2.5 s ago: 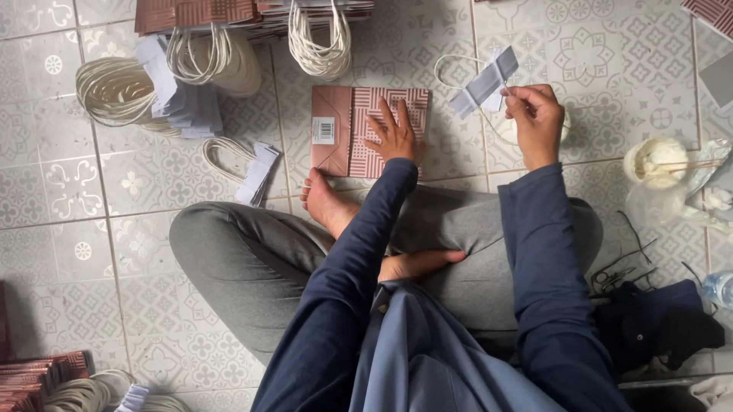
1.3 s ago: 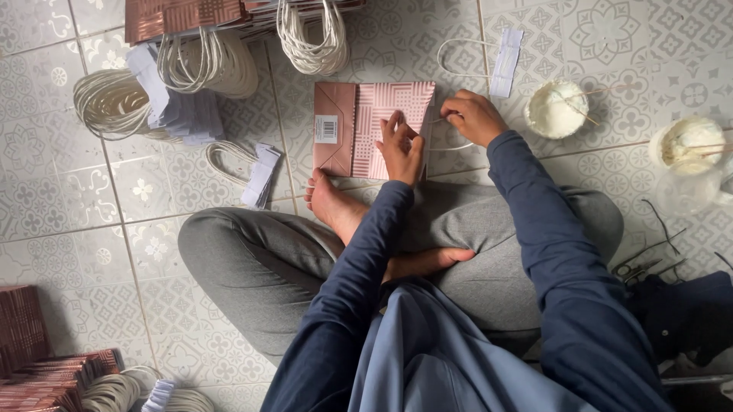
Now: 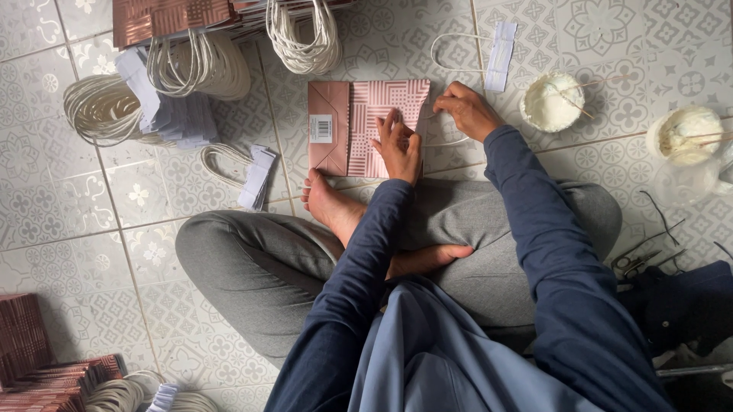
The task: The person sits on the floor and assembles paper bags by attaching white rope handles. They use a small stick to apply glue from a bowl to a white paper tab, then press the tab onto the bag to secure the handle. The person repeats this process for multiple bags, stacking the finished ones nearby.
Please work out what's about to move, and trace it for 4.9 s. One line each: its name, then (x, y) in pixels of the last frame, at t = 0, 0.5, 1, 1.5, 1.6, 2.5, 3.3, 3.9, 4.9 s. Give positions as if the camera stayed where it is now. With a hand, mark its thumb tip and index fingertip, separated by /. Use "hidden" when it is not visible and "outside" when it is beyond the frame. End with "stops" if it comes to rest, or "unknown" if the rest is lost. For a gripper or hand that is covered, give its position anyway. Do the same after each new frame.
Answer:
rose-gold patterned paper bag: (366, 128) (366, 128) (366, 129) (367, 128) (367, 128) (366, 132) (369, 134) (362, 149) (350, 142)
white rope handle with paper tab: (440, 127) (440, 129) (439, 129) (439, 129) (439, 128) (440, 143) (440, 156) (440, 167) (426, 169)
white rope handle with paper tab: (476, 55) (476, 55) (476, 55) (476, 55) (476, 55) (476, 55) (476, 55) (476, 55) (481, 76)
left hand: (415, 138)/(412, 139) (413, 138)/(411, 139) (415, 139)/(409, 115) (419, 140)/(409, 113) (426, 142)/(416, 115) (429, 120)/(425, 93) (438, 122)/(422, 92) (354, 155)/(341, 142) (405, 178)/(407, 167)
right hand: (442, 106)/(431, 109) (443, 106)/(432, 110) (440, 106)/(439, 107) (438, 107)/(442, 110) (439, 106)/(442, 111) (440, 193)/(435, 184) (422, 87)/(416, 79) (405, 117)/(402, 110) (454, 50)/(476, 69)

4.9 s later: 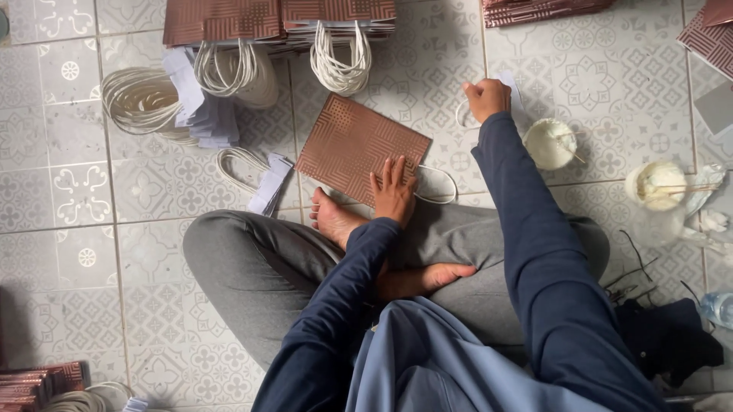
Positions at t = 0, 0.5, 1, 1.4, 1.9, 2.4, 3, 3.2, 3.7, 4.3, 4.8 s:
white rope handle with paper tab: (433, 184) (425, 163) (413, 151) (419, 153) (422, 155) (426, 159) (430, 161) (430, 161) (429, 162) (429, 164) (436, 165)
white rope handle with paper tab: (487, 108) (526, 101) (438, 166) (428, 166) stops
left hand: (412, 192)/(415, 182) (400, 169)/(400, 157) (391, 166)/(396, 151) (396, 167)/(401, 149) (398, 169)/(401, 149) (400, 170)/(402, 150) (402, 172)/(401, 152) (403, 172)/(402, 152) (402, 173)/(401, 153) (403, 174)/(401, 153) (406, 184)/(405, 154)
right hand: (464, 82)/(483, 101) (550, 105)/(551, 98) (454, 156)/(452, 150) (440, 150)/(439, 148) (435, 154)/(434, 152) stops

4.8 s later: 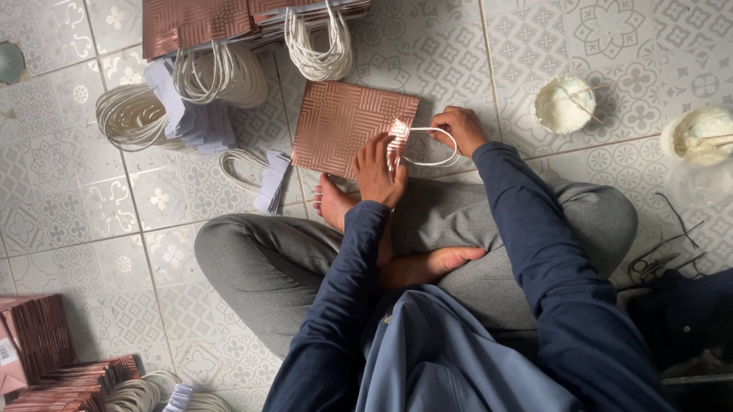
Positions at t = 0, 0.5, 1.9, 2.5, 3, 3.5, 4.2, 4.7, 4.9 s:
rose-gold patterned paper bag: (355, 132) (352, 130) (352, 137) (352, 137) (347, 138) (351, 136) (344, 139) (192, 8) outside
white rope handle with paper tab: (431, 145) (431, 150) (438, 157) (438, 157) (426, 155) (428, 159) (434, 167) (337, 146) (240, 77)
white rope handle with paper tab: (432, 149) (434, 152) (440, 161) (440, 161) (428, 158) (431, 163) (438, 171) (345, 144) (245, 77)
left hand: (399, 170)/(394, 139) (420, 98)/(413, 74) (425, 103)/(417, 76) (428, 107)/(418, 78) (404, 141)/(411, 120) (412, 145)/(408, 116) (391, 170)/(361, 156) (288, 143)/(246, 121) (181, 47)/(132, 16)
right hand: (431, 135)/(433, 133) (429, 131)/(431, 130) (391, 190)/(400, 183) (384, 189)/(394, 186) (393, 197)/(396, 185) (423, 109)/(422, 96) (410, 108)/(412, 94) (361, 19)/outside (274, 1)/outside

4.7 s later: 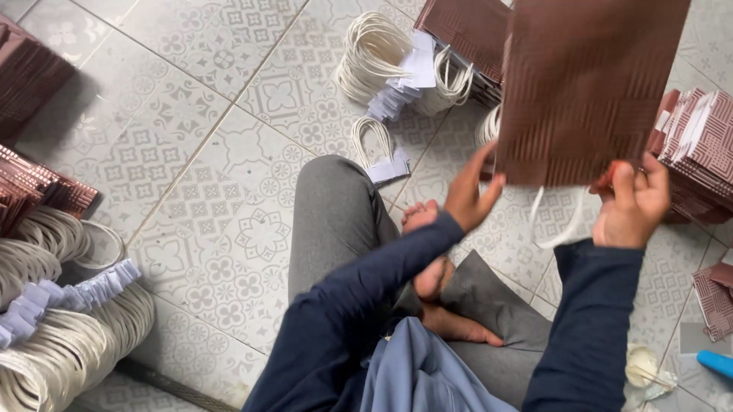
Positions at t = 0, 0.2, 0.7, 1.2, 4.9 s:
rose-gold patterned paper bag: (590, 80) (544, 21) (474, 23) (469, 17) (469, 17)
white rope handle with paper tab: (557, 214) (499, 110) (455, 79) (473, 72) hidden
white rope handle with paper tab: (559, 216) (500, 112) (454, 81) (472, 74) hidden
rose-gold patterned paper bag: (712, 135) (712, 135) (712, 135) (712, 135) (711, 166)
left hand: (502, 177)/(495, 141) (472, 53)/(482, 14) (426, 27)/(430, 32) (589, 79)/(611, 46) (684, 148)/(681, 141)
right hand: (623, 164)/(644, 155) (549, 93)/(574, 83) (495, 73)/(511, 60) (586, 104)/(591, 89) unknown

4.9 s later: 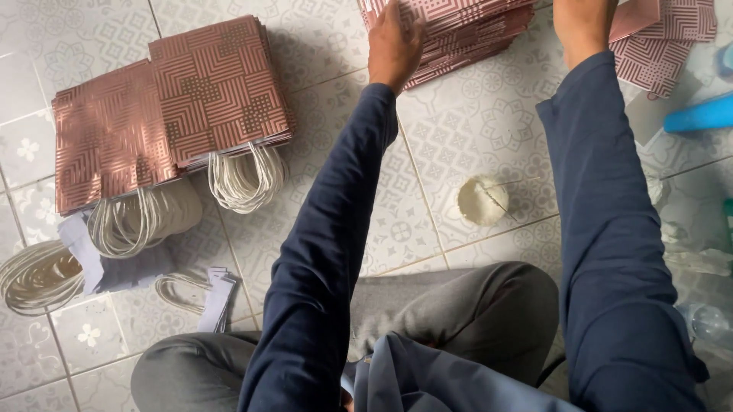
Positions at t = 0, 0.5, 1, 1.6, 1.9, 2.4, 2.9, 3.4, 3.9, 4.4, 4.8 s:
rose-gold patterned paper bag: (458, 9) (462, 4) outside (382, 130) (377, 212) (322, 251) stops
white rope handle with paper tab: hidden hidden hidden hidden hidden hidden (218, 273) (201, 285) (330, 230) (403, 176) (392, 220)
white rope handle with paper tab: hidden hidden hidden hidden hidden hidden hidden (200, 283) (328, 226) (405, 174) (410, 185)
thin wooden glue stick: (495, 199) (495, 199) (495, 199) (495, 199) (495, 199) (495, 199) (495, 199) (495, 199) (495, 199) (495, 199) (492, 184)
left hand: (419, 18)/(410, 13) (415, 13)/(415, 3) (407, 28)/outside (306, 179)/(328, 163) (301, 278)/(312, 259) (308, 272)/(292, 254) (232, 271)/(230, 271) (230, 289)/(225, 281) (346, 266)/(337, 244) (418, 207)/(411, 184) (388, 221)/(389, 206)

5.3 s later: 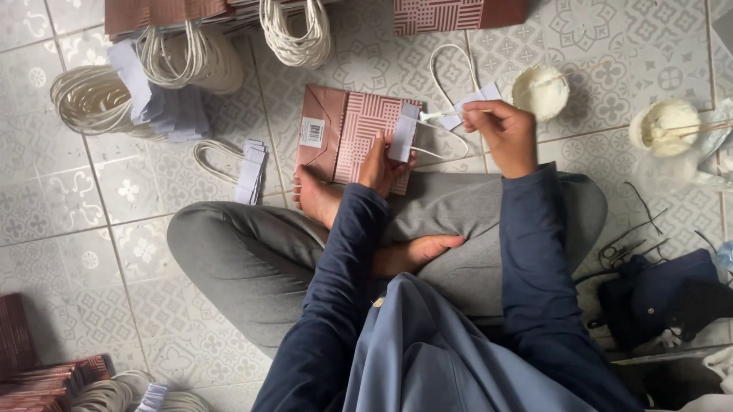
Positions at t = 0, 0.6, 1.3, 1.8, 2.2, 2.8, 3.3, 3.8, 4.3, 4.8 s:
white rope handle with paper tab: (424, 137) (414, 139) (413, 135) (413, 133) (414, 135) (413, 133) (419, 134) (468, 123) (487, 139) (489, 137)
thin wooden glue stick: (447, 113) (412, 127) (394, 143) (388, 149) (398, 138) (409, 119) (550, 86) (570, 88) (558, 92) (562, 88)
left hand: (386, 134)/(398, 137) (398, 142)/(395, 135) (406, 143)/(398, 132) (405, 140)/(397, 131) (403, 141)/(397, 131) (405, 142)/(400, 131) (407, 137)/(399, 124) (459, 119)/(454, 107) (478, 129)/(476, 123) (451, 95)/(454, 90)
right hand: (470, 112)/(468, 103) (423, 126)/(418, 120) (407, 146)/(400, 140) (397, 154)/(389, 155) (418, 135)/(411, 134) (423, 128)/(415, 128) (566, 86)/(563, 73) (584, 91)/(579, 78) (567, 93)/(562, 85) (571, 90)/(567, 82)

